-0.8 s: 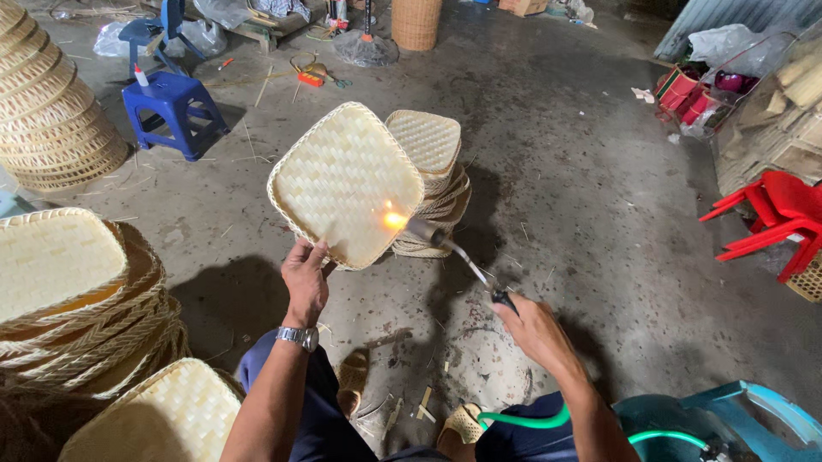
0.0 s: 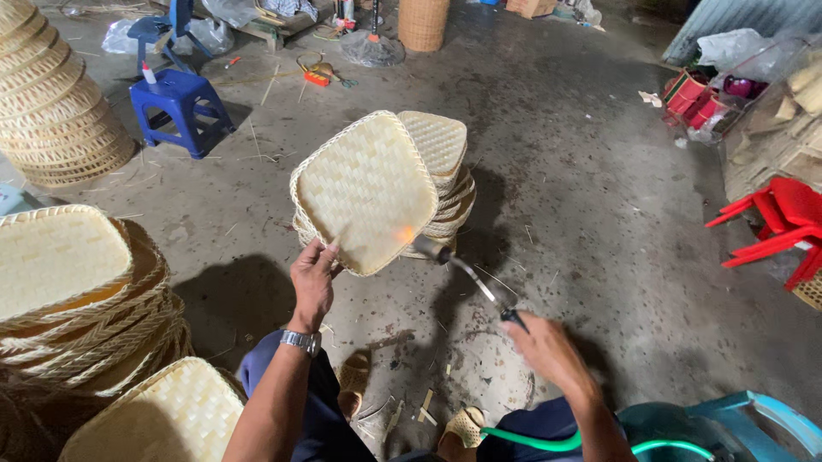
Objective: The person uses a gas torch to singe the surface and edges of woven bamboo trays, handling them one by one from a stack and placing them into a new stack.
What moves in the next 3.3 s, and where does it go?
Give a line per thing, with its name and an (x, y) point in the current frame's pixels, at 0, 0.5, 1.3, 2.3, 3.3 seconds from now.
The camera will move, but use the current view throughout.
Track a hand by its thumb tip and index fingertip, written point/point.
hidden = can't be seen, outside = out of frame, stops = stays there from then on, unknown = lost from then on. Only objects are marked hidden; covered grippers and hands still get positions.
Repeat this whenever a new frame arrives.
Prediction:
square woven bamboo tray: (363, 193) (398, 221) (370, 204) (369, 237) (362, 264)
gas torch with green hose: (477, 280) (469, 216) (498, 283) (507, 276) (457, 285)
left hand: (335, 245)/(335, 251) (353, 253)/(358, 245) (310, 213)/(310, 203) (342, 198)/(362, 184) (348, 241)/(363, 231)
right hand: (504, 323)/(509, 334) (491, 262)/(493, 269) (526, 325)/(536, 348) (535, 321)/(540, 344) (490, 321)/(502, 342)

